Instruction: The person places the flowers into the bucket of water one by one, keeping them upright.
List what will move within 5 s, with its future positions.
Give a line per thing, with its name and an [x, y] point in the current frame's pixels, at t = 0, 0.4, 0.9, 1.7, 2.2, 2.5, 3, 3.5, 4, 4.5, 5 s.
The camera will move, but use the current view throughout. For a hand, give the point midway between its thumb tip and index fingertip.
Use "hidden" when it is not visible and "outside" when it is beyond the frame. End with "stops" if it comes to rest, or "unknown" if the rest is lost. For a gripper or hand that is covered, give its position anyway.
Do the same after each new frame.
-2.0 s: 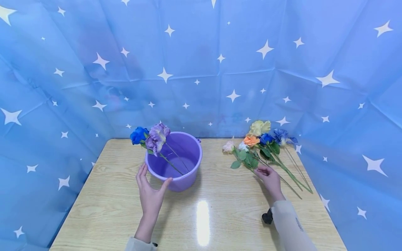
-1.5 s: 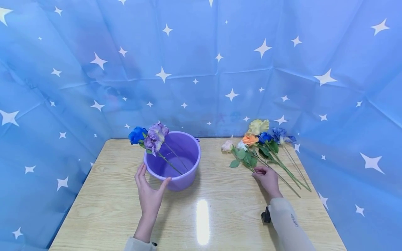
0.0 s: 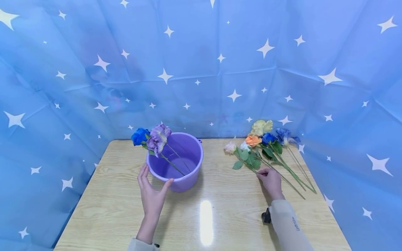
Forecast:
pale pink rose: [242, 157] [241, 158] [239, 155] [231, 144] [225, 138] [220, 134] [211, 130] [201, 126] [186, 122] [164, 116] [143, 113]
right hand: [263, 174] [263, 173] [262, 172] [253, 162] [246, 154] [241, 151] [234, 147] [225, 142] [212, 138] [194, 133] [175, 134]

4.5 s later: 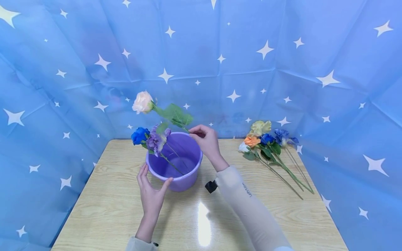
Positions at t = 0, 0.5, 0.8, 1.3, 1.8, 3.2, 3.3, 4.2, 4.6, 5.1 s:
pale pink rose: [165, 115] [143, 112] [148, 120] [153, 127] [156, 125] [157, 126] [156, 128] [157, 130] [158, 134] [163, 135]
right hand: [194, 133] [175, 133] [176, 138] [179, 144] [181, 142] [181, 145] [181, 145] [179, 147] [180, 151] [180, 152]

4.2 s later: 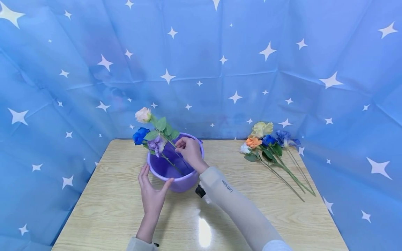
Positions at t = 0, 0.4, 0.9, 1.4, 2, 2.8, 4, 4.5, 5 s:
pale pink rose: [158, 130] [160, 135] [165, 136] stops
right hand: [180, 148] [181, 151] [181, 153] [183, 150] [192, 145] [211, 141] [258, 152] [271, 162] [271, 163]

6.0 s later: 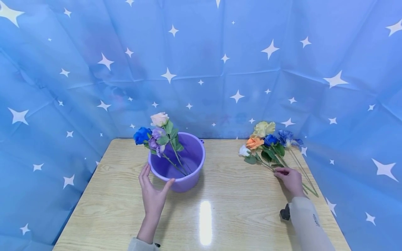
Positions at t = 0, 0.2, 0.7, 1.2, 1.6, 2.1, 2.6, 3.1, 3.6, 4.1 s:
white rose: [255, 158] [255, 157] [255, 158] [251, 153] [246, 144] [238, 137] [231, 131] [223, 127] [210, 123] [195, 121]
right hand: [280, 172] [280, 172] [281, 174] [278, 168] [272, 161] [264, 153] [257, 148] [248, 143] [236, 139] [221, 136]

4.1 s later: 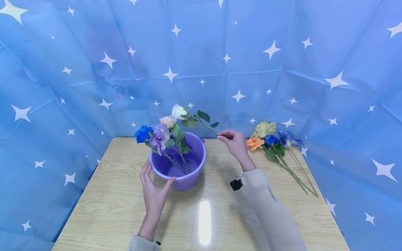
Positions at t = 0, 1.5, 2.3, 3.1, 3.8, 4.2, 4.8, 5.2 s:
white rose: [197, 120] [142, 135] [152, 143] [154, 150] stops
right hand: [223, 135] [174, 146] [178, 156] [178, 150] [176, 148] [182, 145] [198, 140] [219, 134]

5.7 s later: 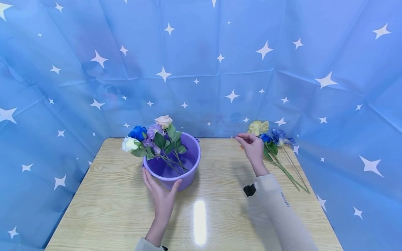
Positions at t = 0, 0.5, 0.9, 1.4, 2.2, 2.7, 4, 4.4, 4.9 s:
pale yellow flower: [258, 128] [258, 128] [258, 128] [258, 128] [258, 128] [258, 128] [255, 128] [253, 129] [250, 130]
right hand: [242, 136] [268, 140] [279, 142] [285, 149] [285, 165] [284, 164] [281, 160] [284, 160] [288, 158]

